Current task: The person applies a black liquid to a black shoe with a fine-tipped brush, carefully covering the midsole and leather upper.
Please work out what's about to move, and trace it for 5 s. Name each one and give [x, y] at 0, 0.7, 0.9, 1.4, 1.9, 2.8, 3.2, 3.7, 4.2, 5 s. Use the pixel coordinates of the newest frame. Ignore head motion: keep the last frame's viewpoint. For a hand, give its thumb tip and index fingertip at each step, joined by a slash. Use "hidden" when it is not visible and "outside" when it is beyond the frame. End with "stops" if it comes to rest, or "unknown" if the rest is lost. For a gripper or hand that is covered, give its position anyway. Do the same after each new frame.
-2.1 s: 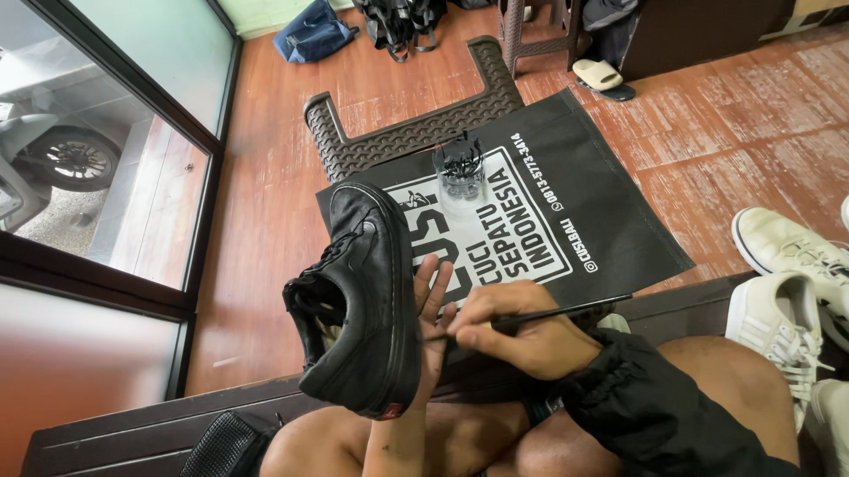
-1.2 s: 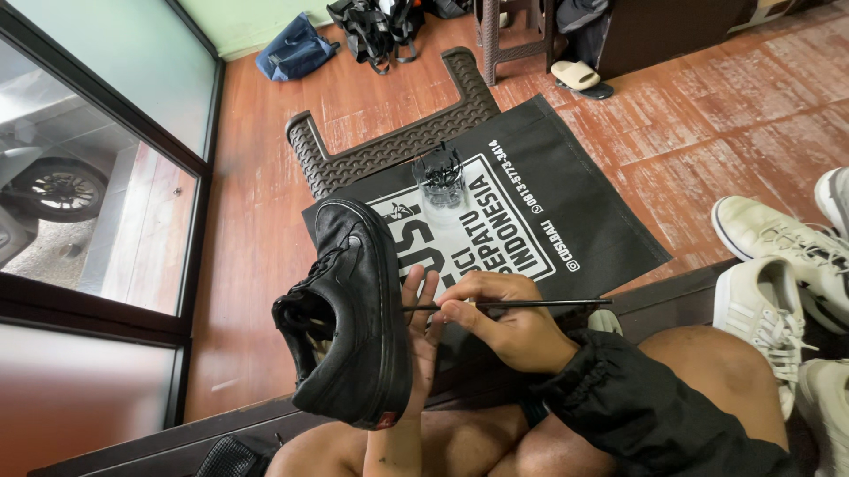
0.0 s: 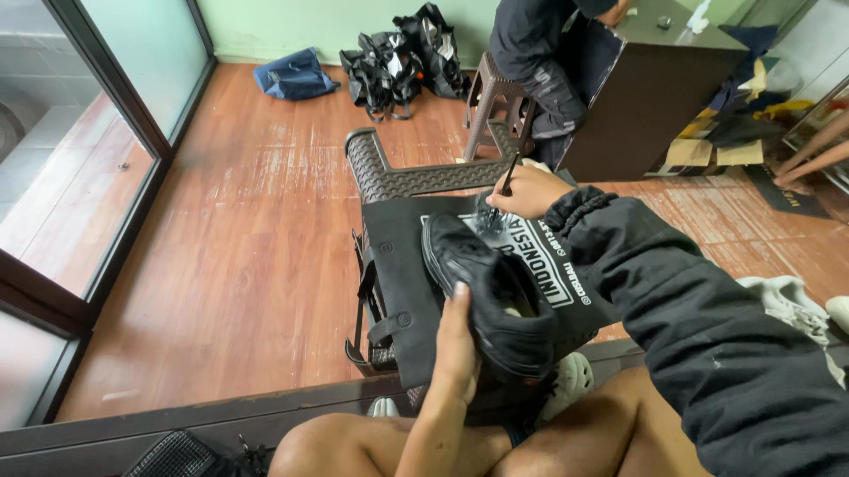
black leather sneaker: [488, 298] [488, 298] [489, 298] [479, 287] [484, 273] [484, 273] [484, 273] [484, 273] [480, 268] [498, 282]
thin black paintbrush: [507, 183] [506, 190] [513, 188] [543, 212] [599, 240] [602, 244] [600, 240] [550, 194] [553, 148] [544, 163]
small clear cup of black paint: [488, 219] [488, 219] [488, 219] [503, 206] [549, 235] [559, 226] [552, 218] [520, 175] [520, 162] [506, 170]
black tote bag with white logo: [478, 278] [478, 278] [478, 278] [478, 278] [482, 261] [467, 252] [484, 249] [536, 232] stops
left hand: [459, 285]/[478, 277] [571, 372]/[470, 353] [548, 358]/[472, 351] [529, 353]/[450, 329] [427, 191]/[417, 170] [426, 172]/[417, 174] [436, 172]/[424, 151] [552, 337]/[466, 284] [518, 333]/[455, 285] [547, 349]/[477, 310]
right hand: [490, 199]/[504, 212] [489, 204]/[504, 216] [495, 204]/[508, 218] [522, 208]/[515, 210] [578, 224]/[572, 228] [583, 223]/[577, 225] [579, 214]/[573, 217] [540, 176]/[530, 181] [538, 144]/[534, 157] [524, 158]/[521, 167]

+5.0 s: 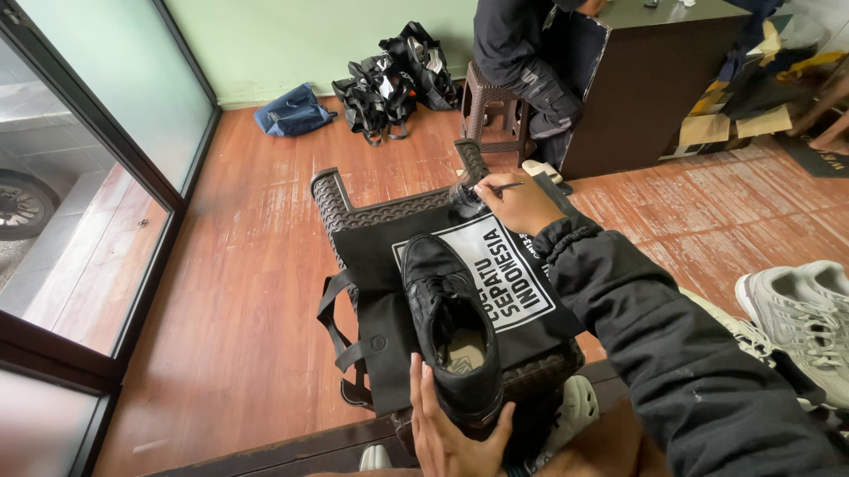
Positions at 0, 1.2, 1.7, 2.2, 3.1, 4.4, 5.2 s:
black leather sneaker: [451, 331] [468, 347] [454, 342] [454, 343] [449, 342] [446, 345] [490, 368]
thin black paintbrush: [501, 187] [501, 220] [477, 207] [487, 179] [543, 236] [518, 249] [694, 338]
small clear cup of black paint: [467, 197] [453, 189] [436, 178] [463, 191] [506, 235] [450, 233] [450, 233]
left hand: [512, 401]/[424, 370] [519, 419]/[450, 423] [503, 402]/[427, 402] [504, 406]/[435, 389] [492, 406]/[416, 400] [483, 411]/[398, 404] [480, 458]/[400, 399]
right hand: [478, 186]/[480, 194] [475, 200]/[469, 192] [455, 188]/[449, 180] [471, 174]/[471, 180] [519, 226]/[518, 233] [488, 227]/[482, 212] [623, 337]/[587, 346]

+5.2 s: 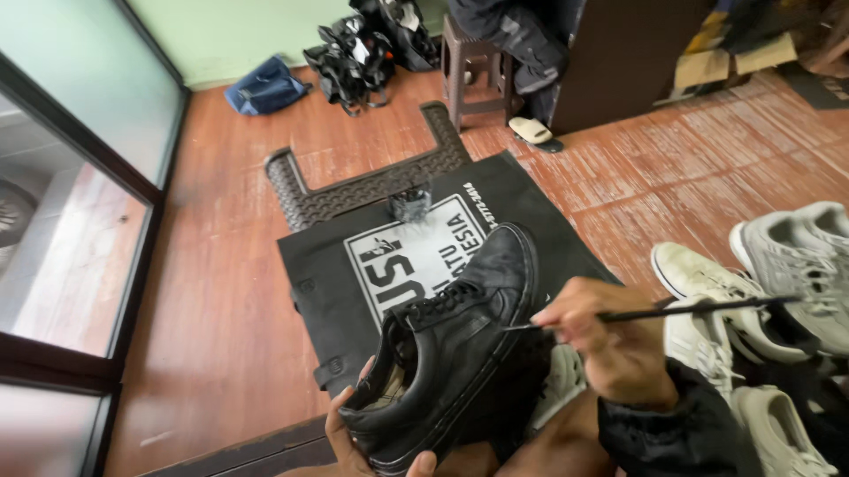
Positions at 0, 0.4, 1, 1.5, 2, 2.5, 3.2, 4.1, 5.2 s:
black leather sneaker: [444, 351] [452, 342] [450, 346] [437, 357] [456, 345] [463, 340] [457, 342] stops
thin black paintbrush: [653, 313] [605, 307] [445, 141] [416, 144] [605, 313] [608, 343] [605, 330] [649, 278] [666, 259]
left hand: [428, 450]/[349, 390] [426, 425]/[366, 363] [421, 408]/[370, 361] [416, 429]/[365, 363] [429, 431]/[372, 365] [435, 431]/[370, 365] [430, 429]/[368, 365] [429, 436]/[367, 365] [440, 440]/[368, 373]
right hand: [572, 317]/[540, 325] [537, 317]/[521, 334] [421, 159]/[425, 168] [404, 164]/[408, 181] [535, 317]/[529, 329] [533, 343]/[526, 351] [520, 331]/[516, 329] [576, 280]/[567, 289] [598, 263]/[590, 260]

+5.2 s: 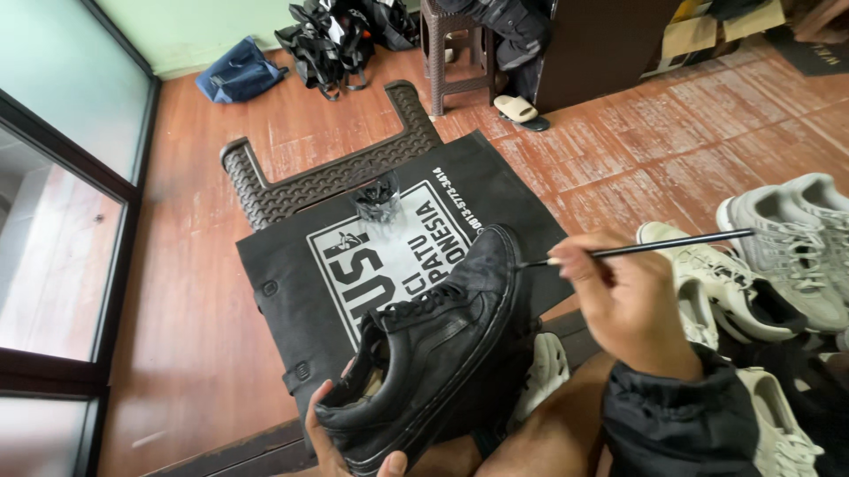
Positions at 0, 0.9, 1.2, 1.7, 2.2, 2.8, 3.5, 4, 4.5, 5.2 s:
black leather sneaker: [424, 351] [424, 352] [426, 349] [424, 349] [424, 349] [427, 348] [424, 350] [420, 350] [406, 378] [398, 381]
thin black paintbrush: [634, 249] [609, 308] [610, 277] [626, 306] [603, 305] [611, 319] [561, 356] [580, 256] [365, 147] [370, 166]
left hand: [402, 455]/[327, 383] [394, 454]/[330, 376] [394, 455]/[331, 379] [394, 455]/[329, 378] [394, 453]/[327, 379] [397, 452]/[331, 376] [399, 453]/[328, 378] [391, 448]/[321, 373] [384, 461]/[325, 383] [389, 459]/[330, 382]
right hand: [562, 257]/[555, 252] [524, 306]/[512, 323] [532, 280]/[531, 284] [530, 313]/[522, 322] [511, 321]/[511, 328] [513, 333]/[504, 342] [467, 362]/[459, 363] [504, 266]/[498, 271] [349, 180]/[364, 187] [353, 193]/[358, 197]

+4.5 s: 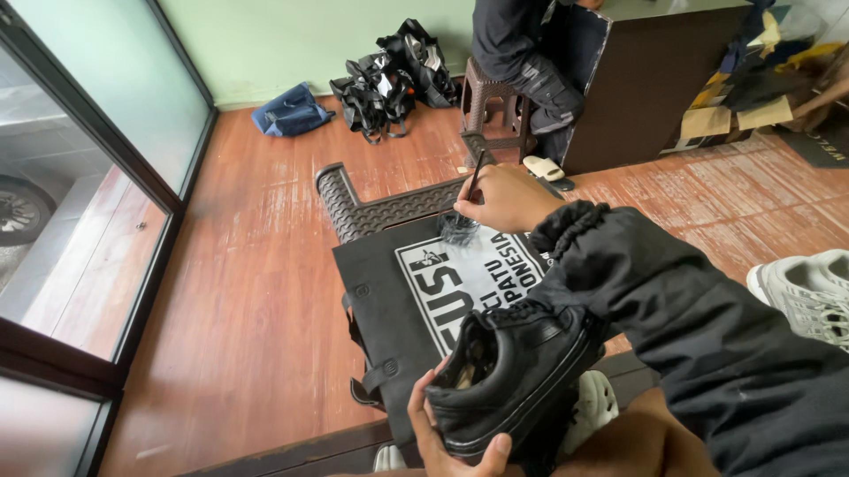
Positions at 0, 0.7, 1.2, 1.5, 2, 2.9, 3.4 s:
thin black paintbrush: [474, 179] [472, 195] [473, 191] [472, 193] [473, 198] [486, 171] [669, 297]
right hand: [458, 203]/[464, 212] [455, 215]/[455, 220] [461, 213]/[466, 226] [456, 215]/[459, 229] [455, 218]/[454, 229] [465, 197]/[464, 203] [619, 325]/[613, 331]

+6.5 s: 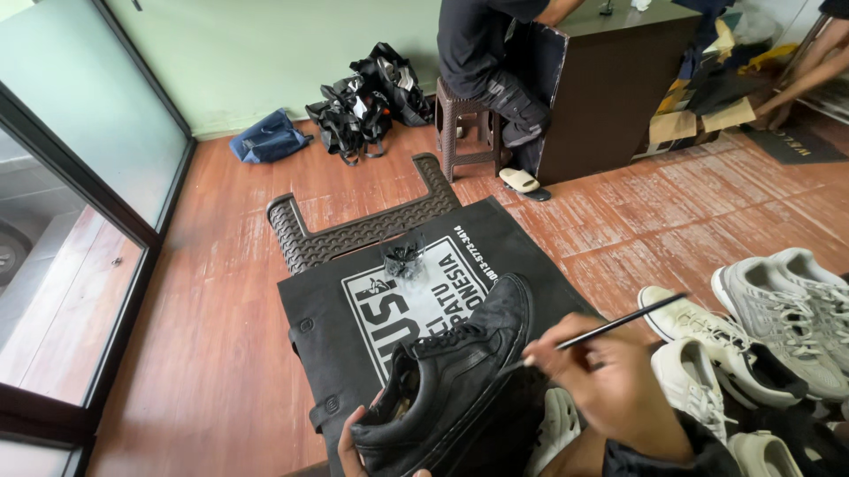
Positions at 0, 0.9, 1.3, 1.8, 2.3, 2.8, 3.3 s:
thin black paintbrush: [594, 334] [580, 337] [552, 395] [562, 363] [582, 355] [583, 351] [530, 395]
left hand: [426, 454]/[362, 409] [427, 472]/[365, 407] stops
right hand: [531, 354]/[534, 362] [512, 364]/[521, 370] [478, 422]/[479, 421] [487, 389]/[492, 393] [499, 360]/[504, 358] [503, 362]/[504, 369] [468, 405]/[475, 417]

